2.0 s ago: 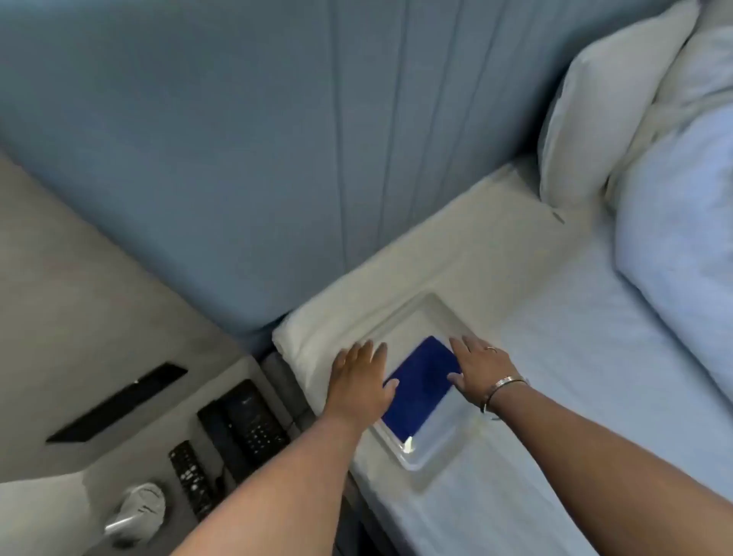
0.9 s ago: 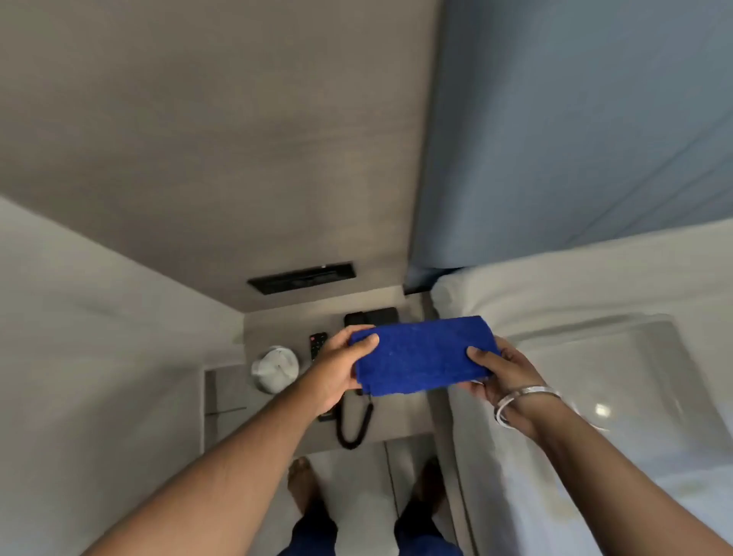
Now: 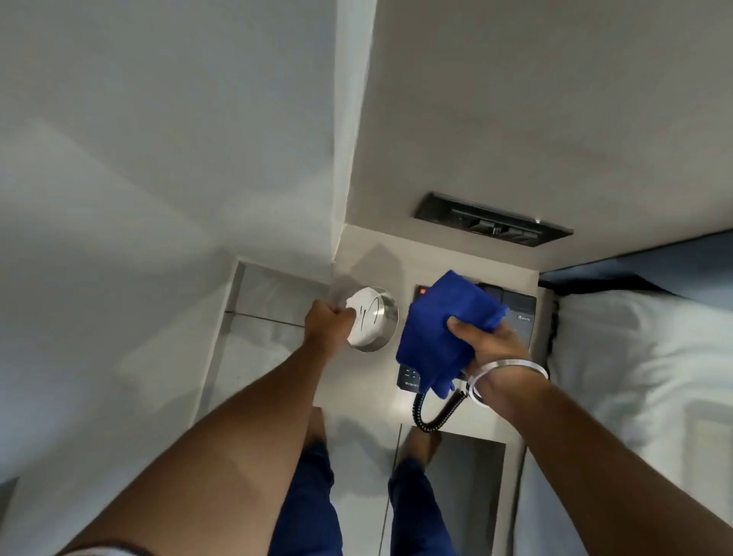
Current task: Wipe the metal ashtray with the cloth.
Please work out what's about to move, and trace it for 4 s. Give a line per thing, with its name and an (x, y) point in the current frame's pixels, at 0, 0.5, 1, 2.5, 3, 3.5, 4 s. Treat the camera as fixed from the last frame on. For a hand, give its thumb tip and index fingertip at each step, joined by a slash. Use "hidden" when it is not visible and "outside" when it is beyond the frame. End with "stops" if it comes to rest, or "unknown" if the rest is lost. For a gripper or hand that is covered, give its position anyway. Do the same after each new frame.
round metal ashtray: (370, 318) (501, 427) hidden hidden hidden hidden hidden

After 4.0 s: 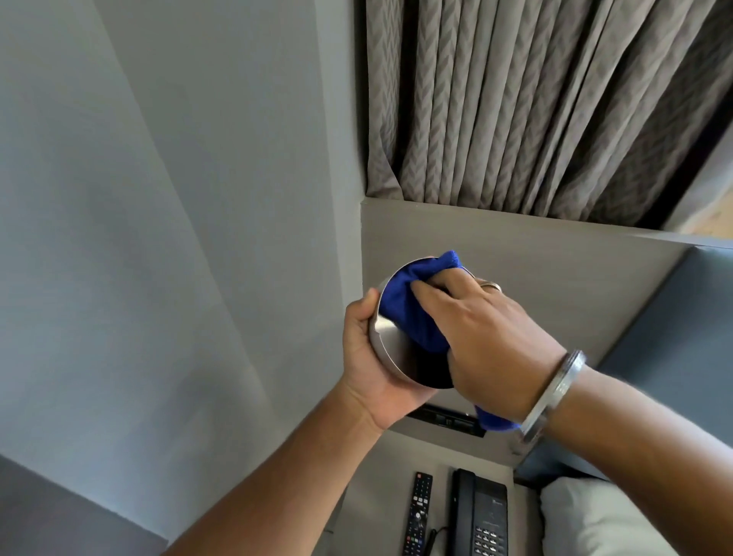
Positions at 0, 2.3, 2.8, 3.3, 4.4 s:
blue cloth: (417, 305) hidden (481, 383) (424, 370) (474, 335)
round metal ashtray: (424, 323) hidden (438, 366) (433, 373) (391, 320)

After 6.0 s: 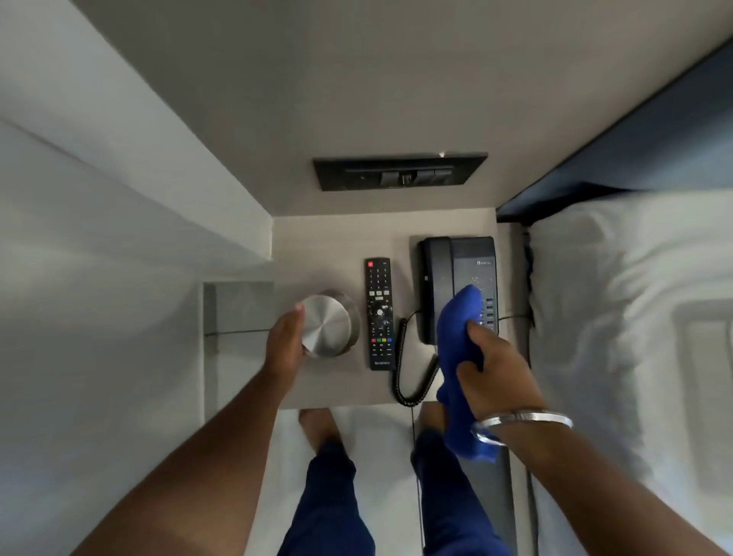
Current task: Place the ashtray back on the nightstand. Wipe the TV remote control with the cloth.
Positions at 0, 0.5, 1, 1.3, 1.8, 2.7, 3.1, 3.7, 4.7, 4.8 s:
blue cloth: (460, 367) (459, 339) (453, 339) (459, 341) (512, 331) hidden hidden hidden hidden hidden
round metal ashtray: (326, 324) (328, 306) (311, 309) stops
black TV remote control: (379, 313) (379, 313) (379, 313) (380, 314) (390, 297) hidden hidden hidden hidden hidden
left hand: (301, 307)/(311, 310) (302, 300)/(305, 315) (298, 306)/(281, 307) (399, 275)/(371, 276) (406, 244)/(401, 239) unknown
right hand: (474, 365)/(457, 345) (468, 338)/(455, 321) (459, 335)/(447, 320) (469, 336)/(457, 318) (528, 333)/(505, 303) unknown

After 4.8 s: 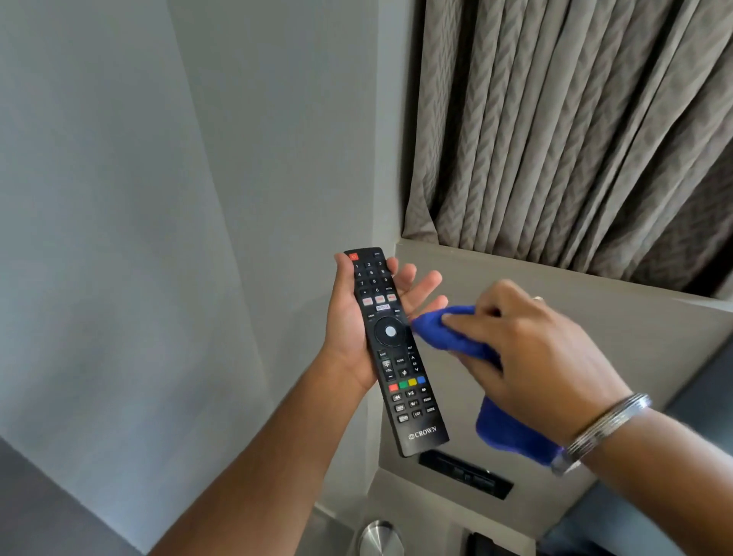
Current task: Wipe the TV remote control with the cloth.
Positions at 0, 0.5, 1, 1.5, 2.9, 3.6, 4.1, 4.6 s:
blue cloth: (481, 373) (433, 405) (439, 411) (448, 428) (440, 382) (431, 427) (455, 463) (420, 496)
black TV remote control: (395, 349) (392, 342) (386, 342) (390, 343) (404, 369) (394, 354) (380, 372) (394, 400)
left hand: (345, 251)/(399, 268) (352, 254)/(403, 270) (346, 245)/(402, 261) (342, 247)/(397, 258) (365, 265)/(426, 276) (347, 251)/(407, 262) (348, 265)/(401, 288) (364, 320)/(403, 334)
right hand: (455, 352)/(445, 334) (410, 380)/(408, 381) (408, 370)/(396, 358) (434, 416)/(408, 392) (450, 375)/(431, 361) (422, 419)/(385, 397) (414, 407)/(392, 386) (413, 485)/(383, 462)

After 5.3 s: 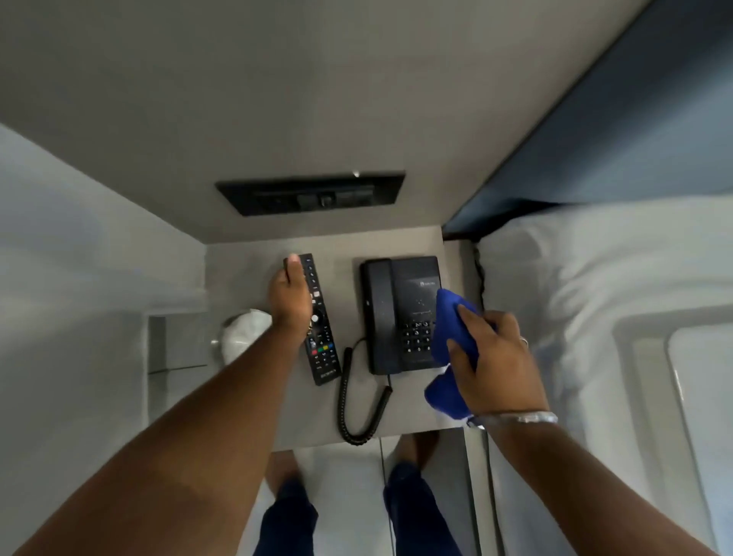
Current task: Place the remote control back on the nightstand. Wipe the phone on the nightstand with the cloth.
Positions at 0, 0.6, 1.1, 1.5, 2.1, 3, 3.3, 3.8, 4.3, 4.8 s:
blue cloth: (452, 350) (421, 290) (417, 301) (437, 364) (456, 382) (457, 341) (418, 360) (442, 354) (435, 371) (448, 390)
black TV remote control: (316, 320) (331, 290) stops
left hand: (292, 262)/(308, 284) (368, 251)/(364, 241) (393, 243)/(392, 261) (396, 245)/(389, 270) (399, 243)/(388, 274) stops
right hand: (452, 343)/(463, 306) (417, 297)/(427, 266) (403, 308)/(404, 273) (454, 402)/(432, 355) (457, 406)/(449, 369) (471, 350)/(461, 327) (423, 369)/(412, 345) (444, 379)/(434, 350) (436, 398)/(432, 365) (450, 388)/(456, 365)

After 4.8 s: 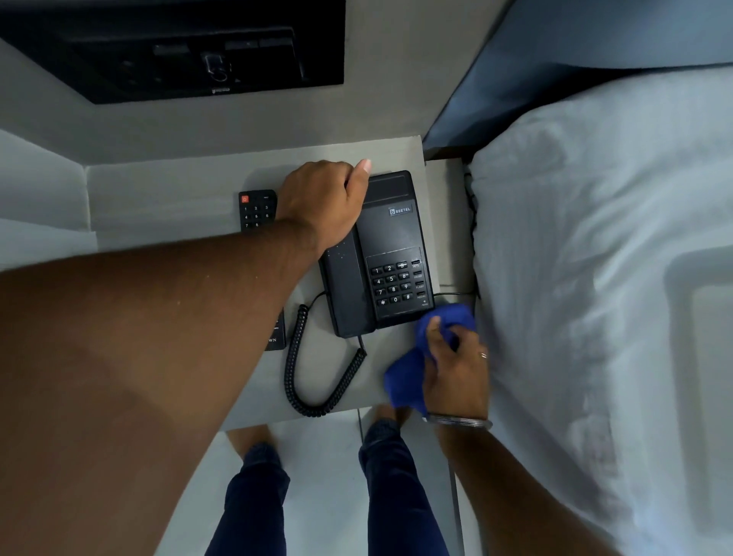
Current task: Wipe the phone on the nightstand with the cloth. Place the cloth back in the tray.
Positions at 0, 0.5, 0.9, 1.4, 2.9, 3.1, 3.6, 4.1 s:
blue cloth: (426, 353) (437, 328) (395, 262) (376, 343) (420, 345) (415, 342) (645, 408) hidden
left hand: (364, 159)/(340, 203) (360, 155)/(343, 202) (350, 165)/(350, 168) (339, 194)/(342, 180) (274, 270)/(247, 216) (272, 275)/(245, 221) (695, 270)/(555, 325) unknown
right hand: (429, 350)/(437, 321) (442, 323)/(433, 279) (405, 261)/(394, 215) (388, 381)/(353, 374) (437, 370)/(415, 323) (433, 357)/(410, 313) (623, 408)/outside unknown

